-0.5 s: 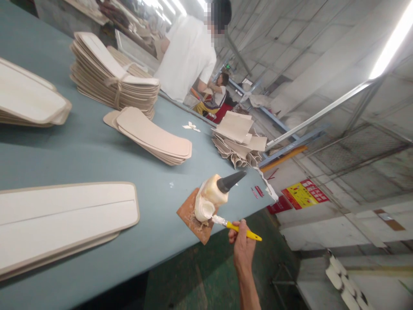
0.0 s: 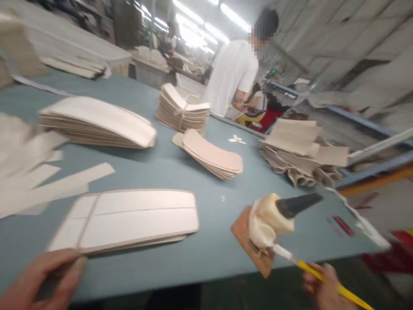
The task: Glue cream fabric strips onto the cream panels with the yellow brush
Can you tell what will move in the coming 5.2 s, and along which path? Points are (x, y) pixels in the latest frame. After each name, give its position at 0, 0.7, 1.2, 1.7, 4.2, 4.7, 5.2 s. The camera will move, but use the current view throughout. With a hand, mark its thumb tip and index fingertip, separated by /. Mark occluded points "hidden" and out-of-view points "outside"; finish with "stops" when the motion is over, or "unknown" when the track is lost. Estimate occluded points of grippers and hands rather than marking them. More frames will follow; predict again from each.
yellow glue brush: (253, 249) (151, 220) (117, 214) (114, 213) (202, 221) (208, 224) (181, 230)

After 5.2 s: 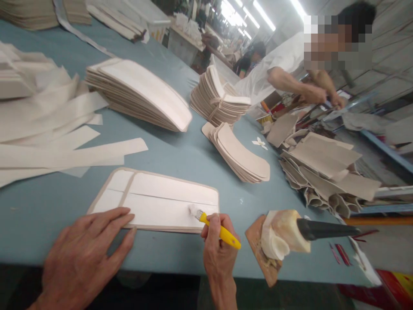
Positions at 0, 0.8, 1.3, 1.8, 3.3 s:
yellow glue brush: (215, 226) (148, 211) (242, 216) (227, 219) (161, 205)
right hand: (216, 214)/(208, 225) (152, 197)/(145, 215) (245, 205)/(236, 213) (226, 207)/(219, 217) (170, 189)/(160, 202)

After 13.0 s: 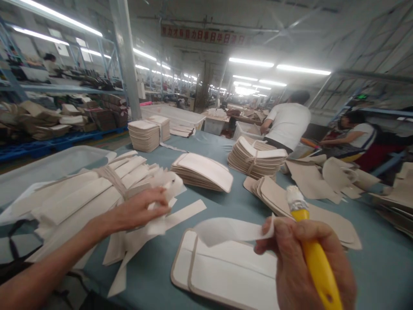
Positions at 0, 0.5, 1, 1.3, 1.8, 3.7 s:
yellow glue brush: (314, 255) (322, 287) outside outside outside hidden
cream fabric strip: (229, 230) (228, 272) (227, 308) (235, 303) (225, 303) (251, 293)
left hand: (166, 204)/(160, 210) (175, 266)/(182, 238) outside/(217, 308) outside (199, 305)/(194, 295) (201, 264)/(192, 284)

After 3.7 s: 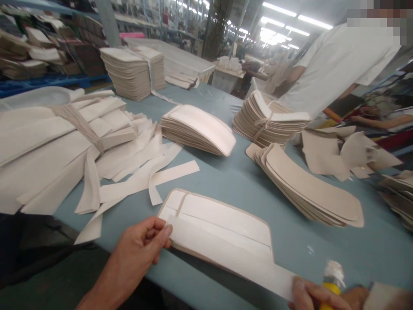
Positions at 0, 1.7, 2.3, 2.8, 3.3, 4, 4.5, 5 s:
cream fabric strip: (229, 257) (240, 245) (240, 242) (236, 235) (237, 238) (236, 237) (236, 230) (237, 233)
left hand: (177, 225)/(168, 240) (178, 220)/(176, 222) (171, 224)/(177, 220) (172, 218)/(178, 220) (173, 215)/(181, 212) (173, 221)/(183, 212) (172, 224)/(182, 211) (170, 220)/(182, 212)

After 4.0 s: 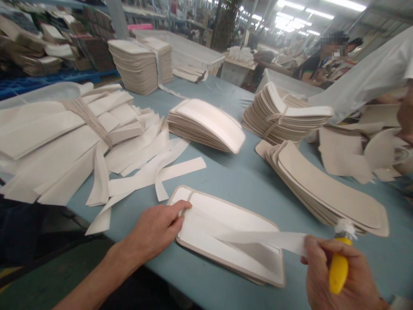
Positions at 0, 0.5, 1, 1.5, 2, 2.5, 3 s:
yellow glue brush: (340, 256) (340, 251) (342, 260) (343, 265) (338, 261) (350, 262) (337, 262)
left hand: (179, 216)/(188, 208) (178, 220)/(188, 208) (176, 216)/(188, 208) (180, 215)/(187, 209) (179, 216)/(187, 208) (179, 216)/(187, 207) (179, 216)/(183, 215)
right hand: (305, 239)/(317, 246) (307, 236)/(320, 242) (308, 244)/(322, 250) (310, 250)/(323, 257) (308, 247)/(320, 253) (313, 242)/(328, 252) (304, 244)/(317, 254)

